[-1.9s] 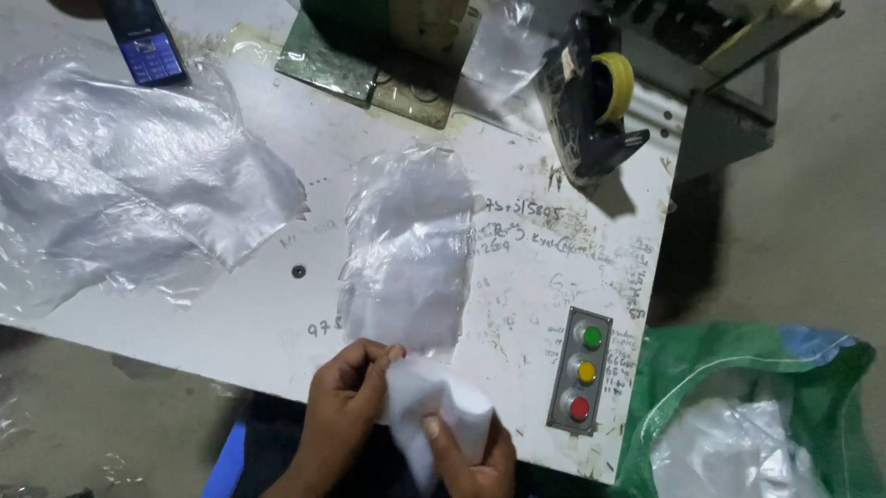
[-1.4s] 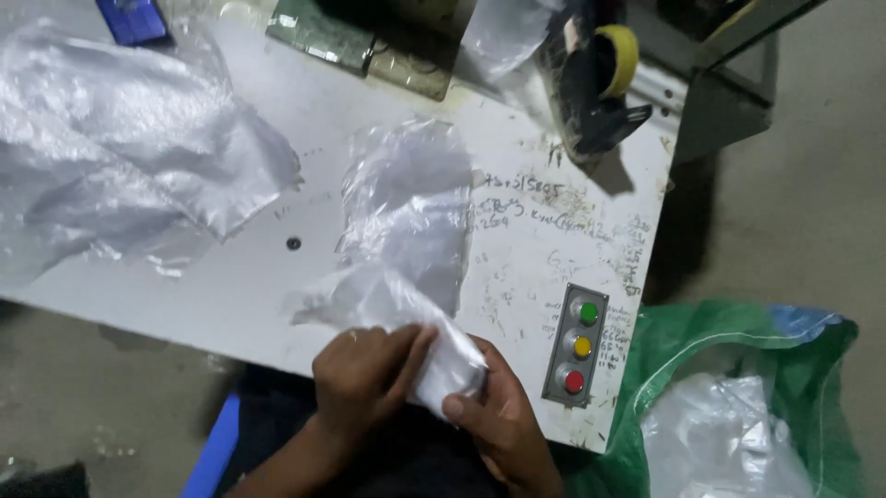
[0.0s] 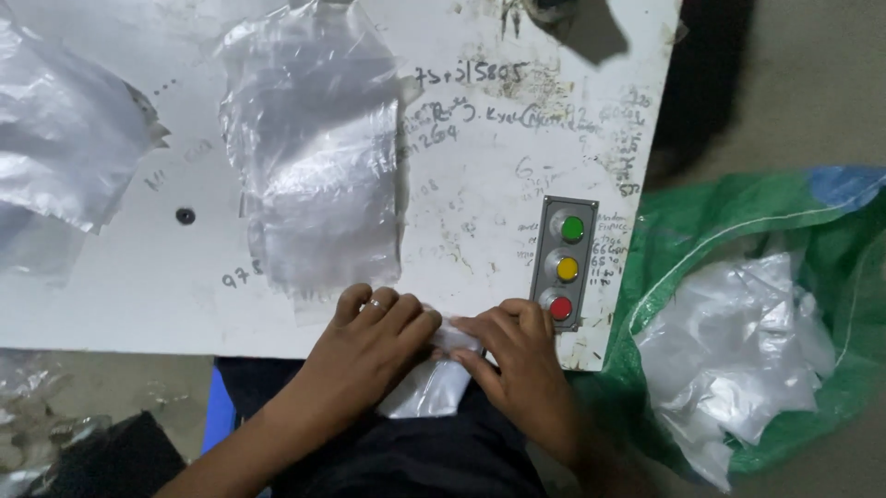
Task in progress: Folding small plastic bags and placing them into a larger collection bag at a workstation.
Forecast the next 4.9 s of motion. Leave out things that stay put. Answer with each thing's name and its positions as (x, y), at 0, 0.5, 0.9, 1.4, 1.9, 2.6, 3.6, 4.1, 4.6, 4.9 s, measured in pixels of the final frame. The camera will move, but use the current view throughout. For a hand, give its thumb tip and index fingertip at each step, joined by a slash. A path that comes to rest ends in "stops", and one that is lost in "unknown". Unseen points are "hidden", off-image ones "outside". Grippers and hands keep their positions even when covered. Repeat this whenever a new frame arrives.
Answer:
bundle of small clear plastic bags: (432, 371) (430, 384) (452, 280) (441, 278) (439, 272) (503, 341) hidden hidden hidden hidden
bundle of small clear plastic bags: (318, 152) (318, 152) (318, 152) (318, 152) (318, 152) (318, 152) (400, 401) (399, 405) (383, 364) (439, 315)
left hand: (436, 345)/(429, 320) (416, 319)/(414, 314) (435, 326)/(419, 332) (472, 316)/(459, 333) (477, 309)/(464, 324) (486, 332)/(475, 313) (358, 434)/(362, 432) (311, 397)/(310, 409) (344, 373)/(341, 301) (197, 263)/(203, 260)
right hand: (453, 354)/(457, 318) (451, 338)/(458, 329) (619, 93)/(643, 73) outside (608, 47)/(601, 86) (510, 335)/(514, 297) (439, 413)/(419, 381) (425, 431)/(409, 398) (380, 407)/(412, 304) (424, 334)/(445, 294)

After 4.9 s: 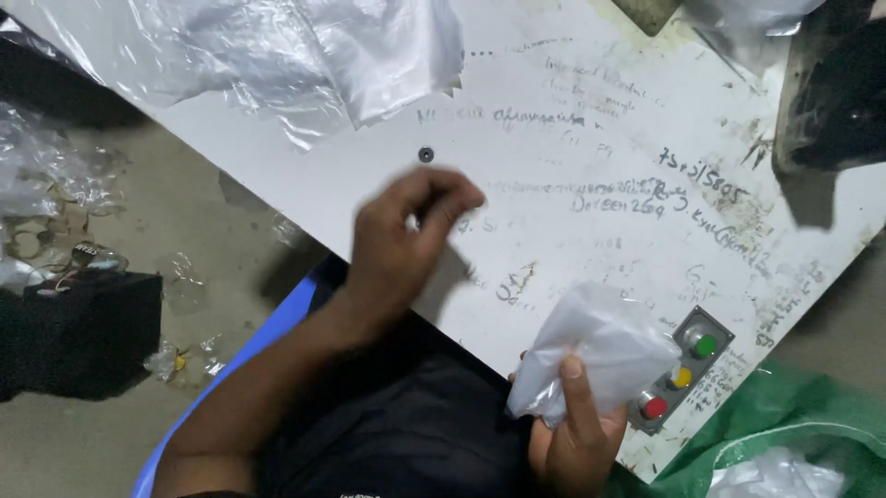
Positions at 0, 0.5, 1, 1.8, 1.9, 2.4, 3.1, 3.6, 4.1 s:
bundle of small clear plastic bags: (592, 353) (583, 362) (578, 358) (580, 360) (577, 362) (565, 358) (498, 290) (517, 208) (565, 237)
single clear plastic wrapper bag: hidden hidden (426, 124) (426, 123) (422, 110) (424, 182) (531, 288) (575, 198) (647, 245)
left hand: (476, 201)/(474, 201) (428, 86)/(386, 80) (446, 150)/(419, 133) (437, 138)/(419, 141) (440, 145)/(408, 142) (444, 186)/(433, 187) (546, 256)/(540, 276) (526, 225)/(520, 231) (612, 245)/(629, 220)
right hand: (572, 362)/(591, 337) (569, 365)/(601, 338) (567, 362)/(605, 337) (571, 369)/(606, 343) (570, 369)/(605, 344) (554, 368)/(586, 346) (539, 351)/(548, 293) (639, 298)/(639, 250) (693, 274)/(679, 250)

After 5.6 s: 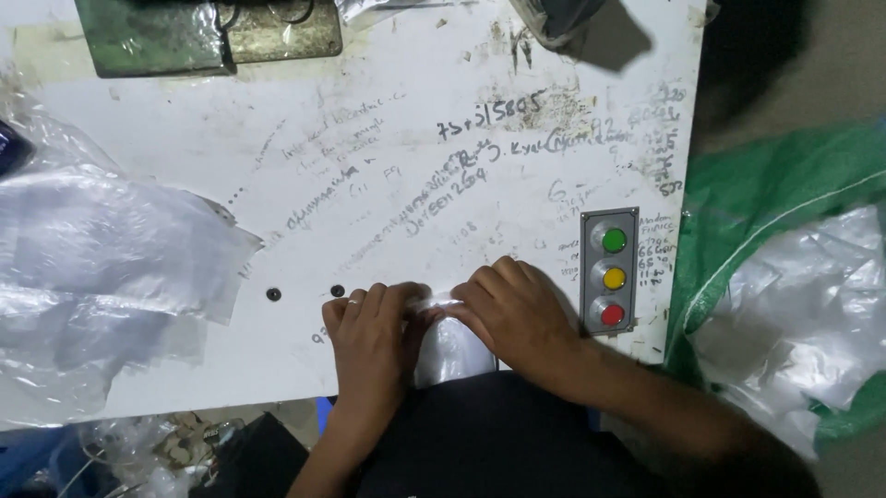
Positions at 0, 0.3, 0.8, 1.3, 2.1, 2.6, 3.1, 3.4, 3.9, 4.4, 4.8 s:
bundle of small clear plastic bags: (451, 343) (449, 349) (382, 310) (414, 282) (479, 296) outside outside hidden hidden hidden hidden
single clear plastic wrapper bag: (451, 343) (449, 349) (382, 310) (414, 282) (479, 296) outside outside hidden hidden hidden hidden
left hand: (434, 305)/(415, 293) (417, 329)/(410, 322) (396, 309)/(394, 326) (441, 302)/(440, 303) (450, 277)/(431, 257) (403, 375)/(378, 352) (452, 186)/(430, 165) (406, 151)/(397, 140) (355, 121)/(363, 111) (366, 125)/(369, 133) (360, 130)/(358, 123)
right hand: (445, 310)/(461, 297) (482, 270)/(475, 248) outside (552, 162)/(551, 189) (475, 271)/(505, 236) (832, 267)/(868, 266) (685, 224)/(699, 201) (387, 203)/(390, 198) (381, 207)/(372, 193) (384, 214)/(375, 201) (380, 215)/(375, 200)

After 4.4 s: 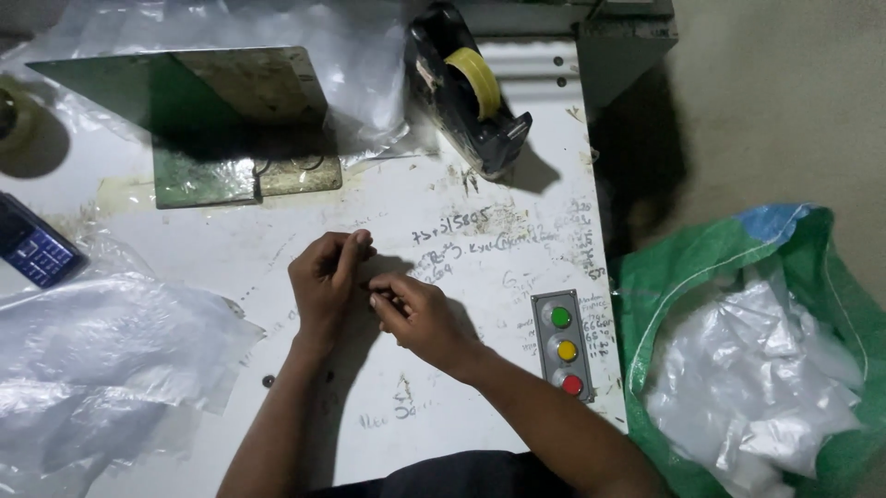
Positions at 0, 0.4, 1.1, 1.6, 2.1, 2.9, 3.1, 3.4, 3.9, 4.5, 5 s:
bundle of small clear plastic bags: (363, 90) (363, 90) (363, 90) (363, 90) (363, 90) (363, 90) (358, 72) (369, 63) (477, 278) (500, 321) (435, 471)
bundle of small clear plastic bags: hidden hidden hidden hidden hidden (69, 32) (70, 37) (72, 36) outside (364, 328) (339, 320)
left hand: (365, 232)/(366, 238) (360, 235)/(359, 231) (305, 223)/(294, 234) (290, 223)/(303, 224) (296, 226)/(294, 219) outside/(43, 62) (10, 9)/(45, 33) (48, 23)/(54, 38) outside (341, 303)/(274, 264) (399, 476)/(418, 483)
right hand: (377, 298)/(369, 289) (373, 299)/(369, 289) (368, 304)/(359, 293) (368, 305)/(359, 295) (367, 304)/(359, 295) (389, 97)/(392, 92) (347, 60)/(365, 60) (353, 82)/(405, 67) (493, 288)/(520, 257) (517, 373)/(536, 320) (469, 494)/(446, 428)

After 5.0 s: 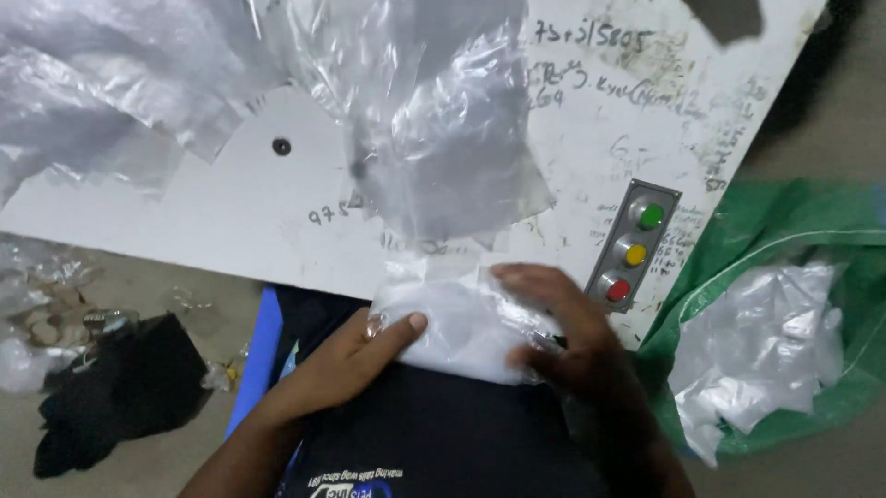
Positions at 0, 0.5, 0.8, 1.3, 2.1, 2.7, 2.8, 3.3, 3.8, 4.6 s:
bundle of small clear plastic bags: (457, 321) (493, 268) (517, 248) (467, 259) (540, 238) (558, 230) (562, 231) (558, 245) (481, 257) (536, 261)
single clear plastic wrapper bag: hidden hidden hidden hidden (169, 44) (168, 57) (162, 59) (258, 185) (427, 210) (531, 255)
left hand: (421, 313)/(434, 326) outside outside (468, 263)/(466, 238) (139, 49)/(164, 69) (225, 98)/(222, 115) (220, 96)/(225, 106) (286, 158)/(265, 181) (421, 190)/(429, 204) (552, 301)/(542, 291)
right hand: (501, 360)/(495, 285) (531, 284)/(518, 255) (547, 265)/(540, 229) (485, 277)/(516, 242) (523, 238)/(540, 199) (537, 239)/(559, 200) (538, 240)/(560, 201) (519, 258)/(537, 224) (478, 287)/(481, 238) (535, 288)/(528, 268)

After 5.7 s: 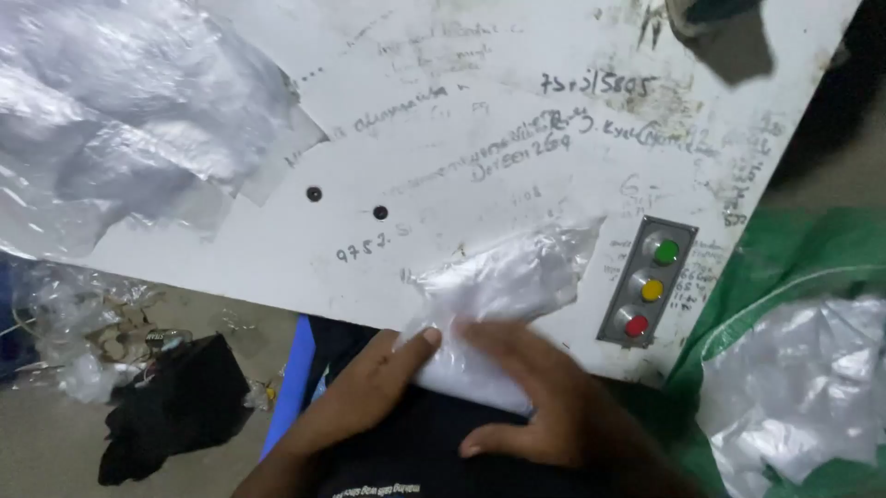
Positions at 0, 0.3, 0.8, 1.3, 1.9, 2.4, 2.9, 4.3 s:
bundle of small clear plastic bags: (464, 362) (454, 297) (487, 321) (518, 255) (532, 260) (519, 243) (502, 276) (459, 152)
single clear plastic wrapper bag: hidden hidden (256, 133) (266, 139) (251, 154) (213, 220) (250, 227) (485, 163)
left hand: (434, 334)/(416, 366) (438, 316)/(417, 283) (287, 158)/(269, 164) (251, 145)/(246, 158) (292, 175)/(284, 185) (169, 230)/(188, 231) (227, 219)/(229, 217) (518, 234)/(517, 210)
right hand: (474, 416)/(466, 323) (461, 324)/(487, 285) (477, 339)/(478, 310) (503, 262)/(528, 224) (520, 274)/(540, 237) (488, 276)/(520, 239) (461, 309)/(485, 256) (574, 251)/(574, 232)

